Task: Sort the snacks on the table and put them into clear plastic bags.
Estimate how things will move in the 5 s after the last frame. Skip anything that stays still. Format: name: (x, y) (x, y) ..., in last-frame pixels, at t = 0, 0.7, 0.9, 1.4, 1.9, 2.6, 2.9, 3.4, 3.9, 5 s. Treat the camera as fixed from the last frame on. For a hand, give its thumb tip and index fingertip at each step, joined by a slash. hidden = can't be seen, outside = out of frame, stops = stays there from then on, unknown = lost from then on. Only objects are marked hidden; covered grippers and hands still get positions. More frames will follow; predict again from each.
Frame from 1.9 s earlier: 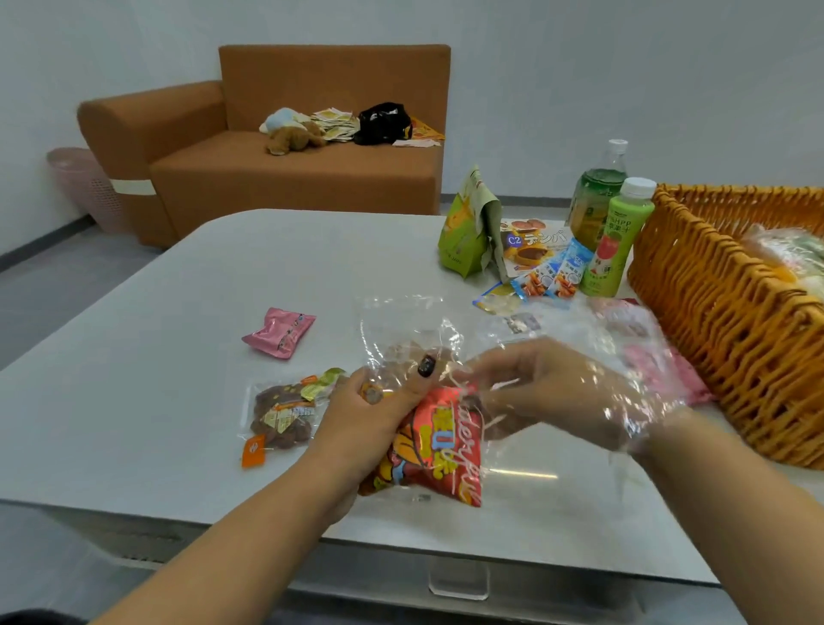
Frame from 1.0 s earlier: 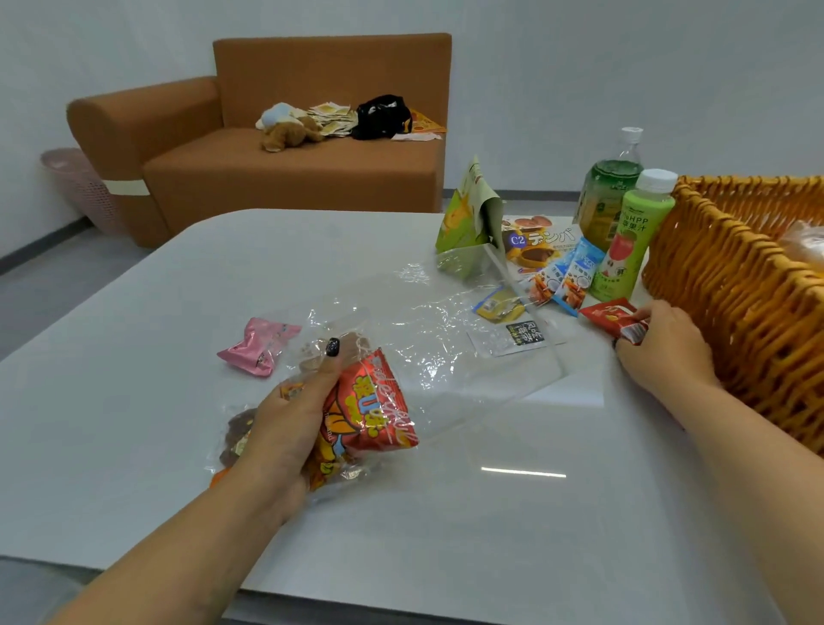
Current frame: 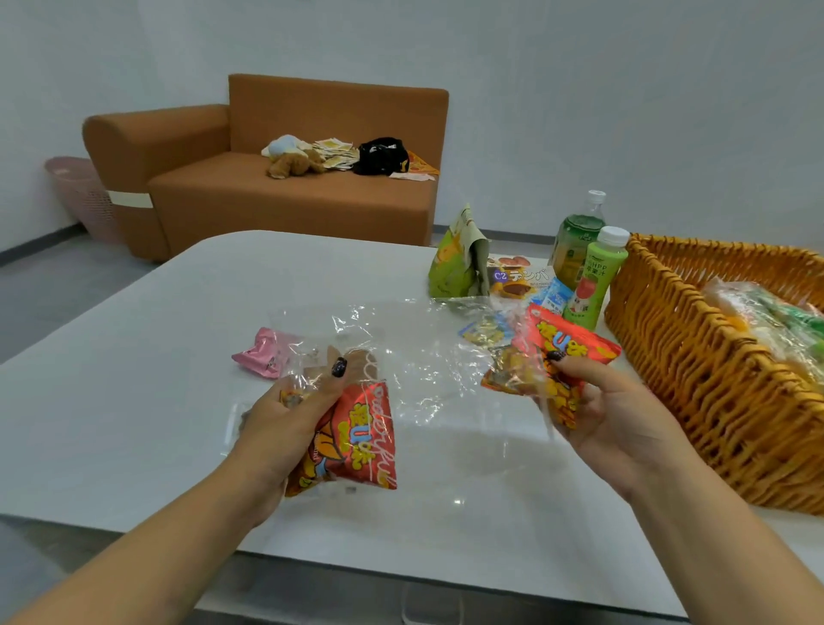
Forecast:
clear plastic bag: (418, 387) (451, 419) (444, 429) (463, 447) (471, 448) (499, 477) (500, 472) (464, 450) (433, 407) (460, 430)
red snack packet: (348, 441) (345, 451) (339, 457) (373, 469) (378, 461) (426, 494) (430, 495) (406, 476) (380, 448) (429, 460)
red snack packet: (551, 361) (448, 461) (450, 419) (442, 388) (433, 386) (423, 399) (427, 396) (400, 386) (369, 369) (431, 383)
pink snack packet: (633, 410) (633, 410) (633, 410) (633, 410) (633, 410) (633, 410) (633, 410) (633, 410) (624, 400) (515, 441)
left hand: (358, 371)/(343, 374) (373, 390)/(364, 380) (373, 391)/(358, 379) (393, 406)/(368, 382) (392, 386)/(374, 343) (433, 438)/(415, 395) (426, 433)/(414, 405) (395, 412)/(389, 401) (349, 385)/(362, 391) (397, 394)/(398, 402)
right hand: (544, 365)/(536, 352) (473, 464)/(468, 449) (482, 424)/(443, 406) (449, 413)/(441, 385) (449, 411)/(420, 394) (438, 406)/(422, 408) (436, 433)/(442, 439) (478, 402)/(472, 411) (588, 409)/(619, 378) (519, 440)/(500, 414)

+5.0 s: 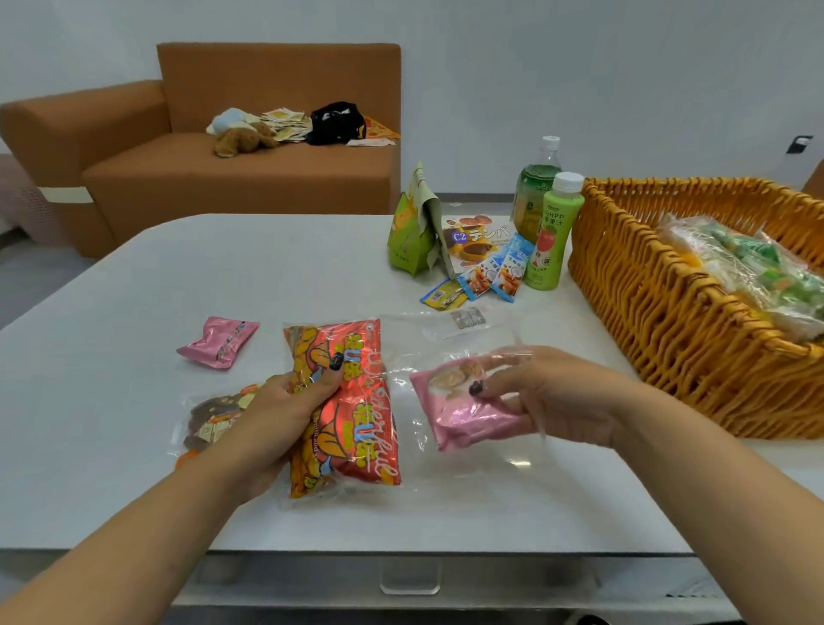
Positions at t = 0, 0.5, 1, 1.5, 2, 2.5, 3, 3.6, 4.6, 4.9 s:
clear plastic bag: (412, 399) (438, 438) (438, 457) (408, 447) (398, 458) (388, 430) (380, 449) (380, 449) (394, 437) (391, 426)
red snack packet: (345, 438) (363, 441) (387, 414) (342, 386) stops
red snack packet: (335, 354) (397, 364) (430, 385) (402, 382) stops
pink snack packet: (466, 403) (433, 473) (394, 488) (373, 458) (370, 465) (361, 424) (359, 430) (356, 438) stops
pink snack packet: (219, 341) (219, 341) (219, 341) (219, 341) (221, 338) (264, 320) (350, 438) (463, 418) (424, 467) (431, 429)
left hand: (346, 370)/(352, 378) (399, 375)/(372, 372) (401, 394)/(365, 347) (299, 304)/(289, 289) (224, 339)/(202, 339) (250, 293)/(287, 309) (358, 422)/(383, 414) (373, 465)/(369, 429) (353, 477)/(373, 439) (378, 480)/(390, 447)
right hand: (474, 402)/(456, 378) (453, 472)/(455, 458) (395, 497)/(417, 523) (378, 474)/(378, 499) (386, 473)/(385, 510) (374, 438)/(367, 458) (455, 510)/(421, 533) (481, 418)/(466, 416) (407, 494)/(408, 450) (411, 453)/(410, 449)

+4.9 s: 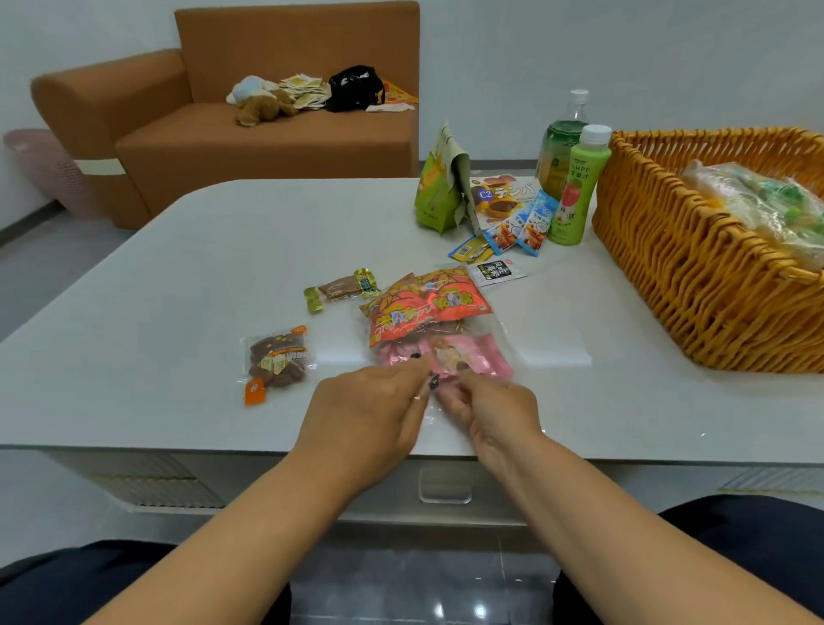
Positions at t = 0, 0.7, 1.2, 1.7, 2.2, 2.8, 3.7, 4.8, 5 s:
clear plastic bag: (438, 341) (431, 338) (439, 346) (441, 350) (433, 321) (433, 321) (442, 340) (442, 347) (447, 342)
clear and orange packet of brown snacks: (277, 361) (277, 361) (290, 340) (314, 346) (451, 391) (603, 413) (469, 386) (443, 353) (451, 346)
left hand: (426, 388)/(433, 367) (438, 376)/(446, 362) (311, 343)/(284, 306) (308, 341)/(278, 316) (423, 368)/(416, 342) (454, 439)/(446, 376) (440, 404)/(447, 373) (412, 316)/(412, 284) (425, 329)/(424, 291)
right hand: (448, 379)/(447, 375) (420, 407)/(431, 365) (437, 429)/(433, 377) (473, 405)/(459, 421) (450, 373)/(446, 389) (537, 379)/(563, 400) (470, 408)/(467, 397) (446, 377)/(430, 386) (453, 370)/(444, 382)

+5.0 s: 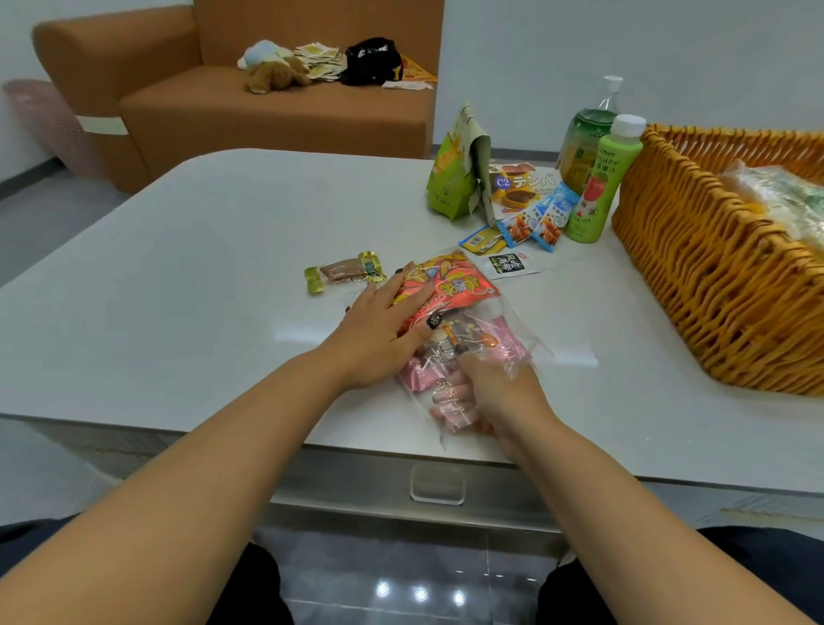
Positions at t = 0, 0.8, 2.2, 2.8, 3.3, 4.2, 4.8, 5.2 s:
clear plastic bag: (453, 338) (469, 338) (459, 330) (459, 330) (459, 330) (442, 329) (427, 331) (446, 342)
green-gold wrapped brown snack: (344, 271) (344, 271) (474, 319) (510, 335) (633, 507) (426, 329) (415, 320) (432, 341)
left hand: (430, 321)/(432, 281) (426, 318)/(426, 276) (401, 320)/(443, 308) (436, 371)/(456, 353) (463, 438)/(459, 369) (433, 394)/(447, 354) (440, 398)/(457, 356) (431, 347)/(435, 294)
right hand: (457, 366)/(447, 379) (455, 394)/(457, 353) (508, 342)/(503, 374) (507, 345)/(496, 339) (633, 506)/(623, 505) (450, 371)/(449, 366) (443, 379)/(434, 381) (505, 373)/(489, 377)

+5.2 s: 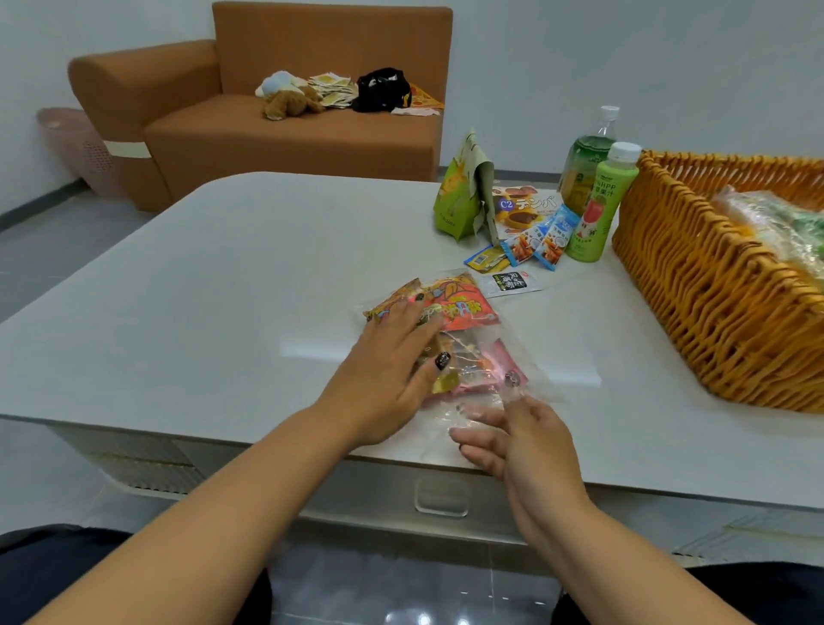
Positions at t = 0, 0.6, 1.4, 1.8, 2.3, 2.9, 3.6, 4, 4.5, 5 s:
clear plastic bag: (451, 354) (442, 336) (381, 309) (366, 311) stops
red snack packet: (399, 307) (376, 300) (320, 284) stops
red snack packet: (461, 302) (436, 287) (381, 266) (368, 265) stops
pink snack packet: (493, 366) (474, 345) (416, 316) (414, 309) stops
clear and orange packet of brown snacks: (466, 356) (445, 340) (389, 318) (380, 312) stops
green-gold wrapped brown snack: (438, 354) (419, 358) (366, 346) (346, 309) stops
white sachet with black label: (507, 282) (507, 282) (523, 304) (540, 350) (537, 365) (571, 391) (477, 377) (415, 352) (494, 377) (414, 336)
yellow sachet with blue edge: (488, 260) (488, 260) (482, 280) (490, 334) stops
left hand: (437, 359)/(441, 309) (443, 338)/(437, 298) (386, 308)/(380, 274) (451, 360)/(439, 314) (439, 378)/(439, 310) (412, 361)/(413, 310) (435, 331)/(441, 340) (379, 317)/(394, 311) (379, 389)/(393, 336) (388, 361)/(396, 335)
right hand: (507, 385)/(492, 389) (541, 313)/(532, 295) (468, 317)/(459, 303) (505, 369)/(498, 328) (503, 379)/(518, 341) (543, 382)/(570, 368) (470, 338)/(448, 327) (419, 371)/(405, 342) (519, 377)/(489, 379) (414, 374)/(404, 340)

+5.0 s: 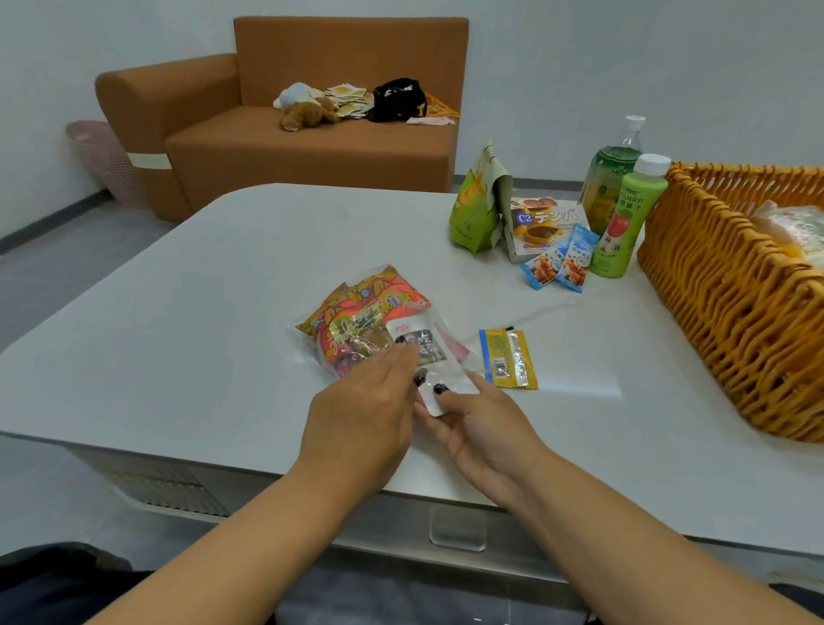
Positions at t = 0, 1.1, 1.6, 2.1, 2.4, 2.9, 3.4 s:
clear plastic bag: (386, 338) (403, 365) (417, 359) stops
white sachet with black label: (430, 361) (414, 312) stops
yellow sachet with blue edge: (507, 358) (507, 358) (507, 358) (504, 352) (548, 345) (494, 430) (456, 361)
left hand: (402, 389)/(411, 359) (387, 317)/(385, 286) (395, 320)/(405, 292) stops
right hand: (430, 402)/(419, 366) (429, 335)/(432, 362) (495, 397)/(490, 418) (493, 358)/(532, 363) (531, 357)/(548, 364) (509, 448)/(489, 443) (461, 389)/(452, 379)

